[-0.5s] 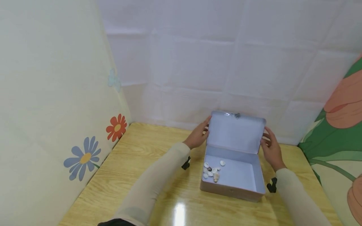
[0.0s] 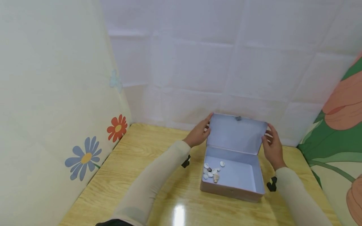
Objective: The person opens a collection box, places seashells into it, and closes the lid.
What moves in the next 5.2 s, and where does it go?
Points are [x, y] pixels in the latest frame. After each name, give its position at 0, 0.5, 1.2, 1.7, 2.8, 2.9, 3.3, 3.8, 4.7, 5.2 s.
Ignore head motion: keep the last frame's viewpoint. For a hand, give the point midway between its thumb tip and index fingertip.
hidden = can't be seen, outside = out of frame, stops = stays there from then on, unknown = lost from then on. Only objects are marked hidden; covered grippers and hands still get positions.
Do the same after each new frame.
pink tin box's hinged lid: [236, 134] [237, 135] [237, 136] [237, 137] [236, 141] [236, 142] [238, 148] [237, 158] [235, 168] [234, 168]
left hand: [200, 120] [201, 118] [201, 119] [201, 121] [200, 128] [200, 130] [198, 140] [196, 153] [193, 171] [193, 174]
right hand: [253, 129] [255, 129] [255, 133] [238, 135] [227, 138] [227, 140] [227, 154] [225, 170] [220, 191] [219, 194]

